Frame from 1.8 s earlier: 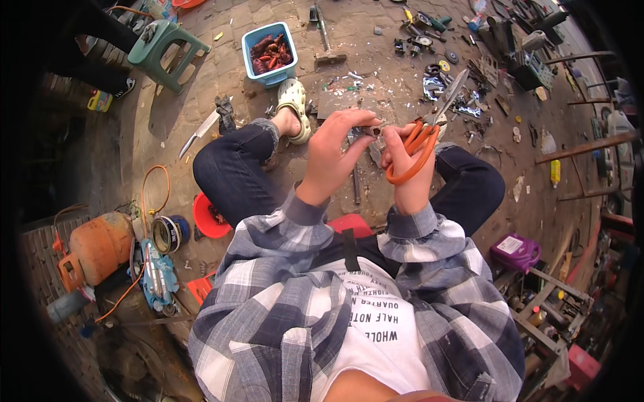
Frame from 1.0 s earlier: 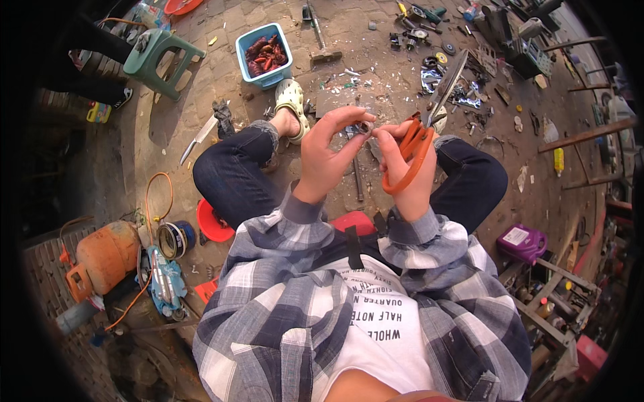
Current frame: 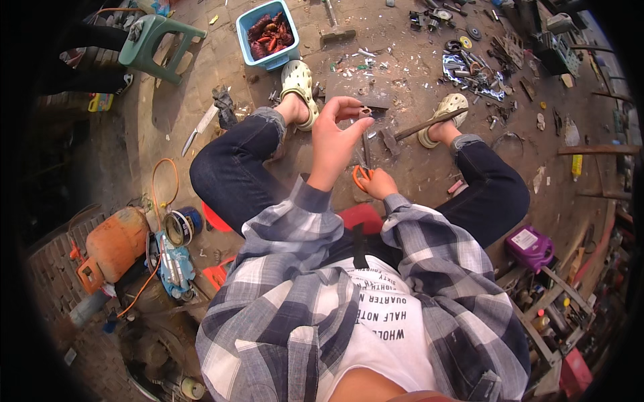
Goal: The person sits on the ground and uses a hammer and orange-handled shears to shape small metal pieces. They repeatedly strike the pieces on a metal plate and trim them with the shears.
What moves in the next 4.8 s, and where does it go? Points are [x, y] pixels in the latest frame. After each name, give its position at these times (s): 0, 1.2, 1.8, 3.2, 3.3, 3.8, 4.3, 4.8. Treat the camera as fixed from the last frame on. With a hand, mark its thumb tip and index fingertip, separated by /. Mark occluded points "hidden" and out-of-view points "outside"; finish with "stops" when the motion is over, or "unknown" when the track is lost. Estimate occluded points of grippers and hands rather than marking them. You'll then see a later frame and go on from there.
orange-handled shears: [360, 175] [375, 173] stops
hammer with dark handle: [406, 133] [406, 133] [406, 133] [404, 116] [415, 97] [398, 120] [409, 120] [385, 124]
small metal ring piece: [365, 113] [410, 144] [406, 131] [366, 88] stops
left hand: [370, 122]/[358, 106] [399, 153]/[399, 135] [400, 145]/[398, 127] [335, 97]/[340, 96] [330, 99]/[332, 96] [336, 111]/[335, 108] stops
right hand: [360, 180]/[373, 176] [415, 142]/[411, 134] [415, 129]/[408, 127] [415, 121]/[424, 137] [421, 105]/[419, 130] [402, 126]/[388, 146] [413, 129]/[395, 145] [391, 130]/[382, 151]

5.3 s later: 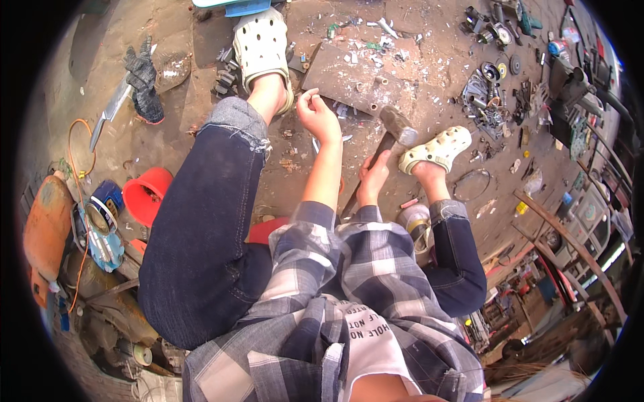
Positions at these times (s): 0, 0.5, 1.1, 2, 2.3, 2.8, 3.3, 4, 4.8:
hammer with dark handle: [388, 140] [376, 128] [392, 136] [389, 137] [424, 150] [424, 138] [404, 144] [445, 163] [398, 119]
left hand: [314, 96]/[315, 90] [304, 95]/[305, 90] [314, 98]/[316, 92] [323, 98]/[324, 92] [318, 103]/[319, 97] [322, 99]/[323, 93] [322, 97]/[323, 92] [328, 99]/[329, 94] [330, 99]/[332, 94]
right hand: [390, 151]/[366, 164] [373, 137]/[357, 158] [393, 148]/[371, 160] [384, 145]/[368, 162] [421, 159]/[390, 164] [425, 145]/[396, 157] [443, 154]/[410, 158] [444, 160]/[412, 161] [408, 133]/[386, 147]

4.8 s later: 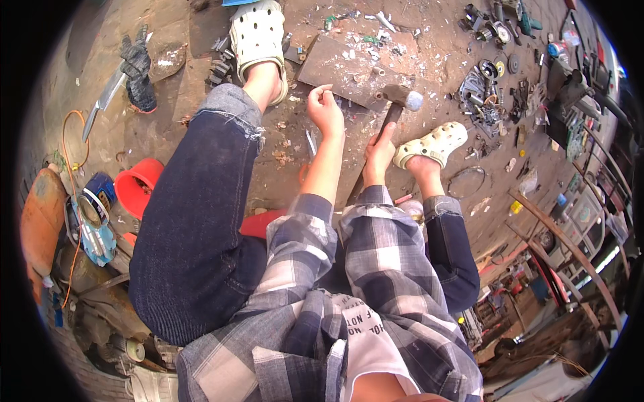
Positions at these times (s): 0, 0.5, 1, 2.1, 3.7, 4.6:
hammer with dark handle: [394, 113] [384, 116] [384, 118] [356, 161] stops
small metal ring piece: [379, 95] hidden hidden [373, 95] outside outside
left hand: [326, 91]/[328, 86] [326, 88]/[328, 83] [329, 89]/[331, 84] [363, 86]/[364, 81] [422, 282]/[431, 278] [408, 305]/[417, 302]
right hand: [404, 126]/[382, 140] [425, 127]/[400, 138] [438, 134]/[410, 141] [382, 145]/[389, 143] [428, 288]/[443, 291] [415, 307]/[432, 313]

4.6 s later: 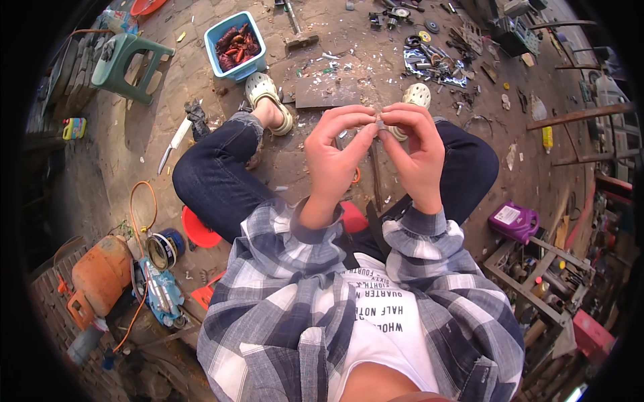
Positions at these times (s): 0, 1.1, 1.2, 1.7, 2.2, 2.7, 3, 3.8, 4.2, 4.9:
left hand: [371, 129]/[372, 119] [359, 122]/[367, 114] [360, 122]/[367, 113] [369, 132]/[368, 119] [368, 135]/[364, 119] [371, 134]/[369, 122] [369, 132]/[368, 123] [369, 132]/[371, 124] [374, 136]/[373, 128] [374, 139]/[373, 128]

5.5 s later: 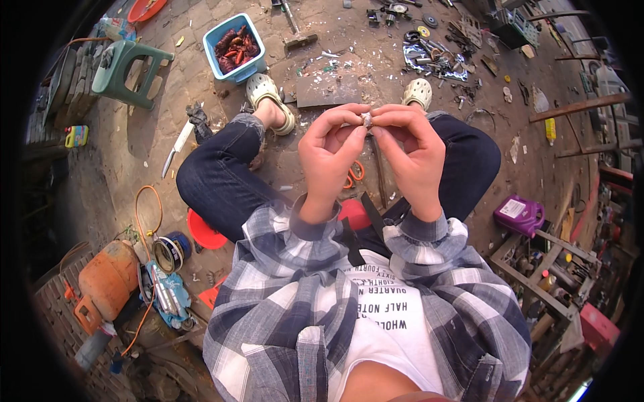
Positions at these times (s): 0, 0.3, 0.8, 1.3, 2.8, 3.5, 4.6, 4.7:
orange-handled shears: [354, 171] [354, 171] [354, 171] [354, 171] [376, 156] [372, 175] stops
small metal ring piece: [366, 120] [370, 120] [368, 119] [313, 109] [337, 116] [332, 131] [333, 142] [334, 143]
left hand: [362, 130]/[359, 119] [362, 126]/[361, 119] [366, 129]/[362, 108] [311, 115]/[314, 110] [338, 127]/[338, 113] [336, 147]/[330, 128] [335, 154]/[334, 126] [335, 157]/[333, 126]
right hand: [378, 131]/[378, 119] [382, 125]/[377, 111] [379, 127]/[378, 112] [362, 124]/[362, 121] [364, 189]/[386, 155] [366, 197]/[382, 170] [371, 195]/[393, 167] [373, 195]/[396, 166]

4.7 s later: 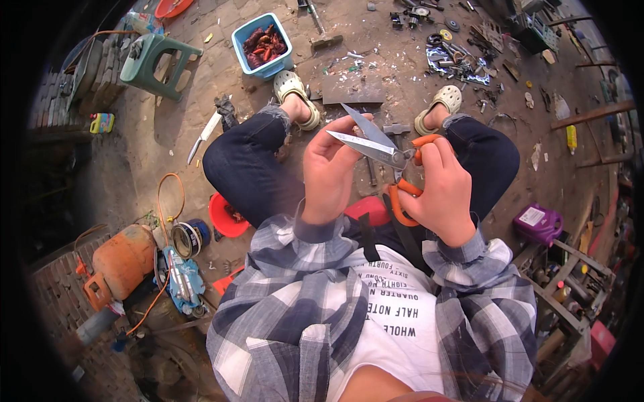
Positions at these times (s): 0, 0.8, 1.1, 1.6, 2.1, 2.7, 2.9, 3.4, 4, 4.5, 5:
small metal ring piece: [358, 131] [354, 129] hidden hidden hidden [339, 121] [342, 120] [336, 117] [351, 125] stops
left hand: [359, 144]/[358, 115] [357, 142]/[352, 112] [355, 141]/[350, 112] [356, 142]/[352, 115] [349, 137]/[346, 112] [345, 133]/[337, 111] [342, 131]/[336, 111] [337, 126]/[330, 108] [354, 135]/[347, 115] stops
right hand: [395, 185]/[417, 156] [397, 183]/[418, 157] [395, 187]/[415, 161] [395, 184]/[414, 158] [397, 181]/[418, 155] [387, 183]/[405, 154] [385, 185]/[402, 156] [390, 181]/[411, 157] [394, 176]/[412, 156] [394, 181]/[414, 164] [391, 181]/[410, 158]

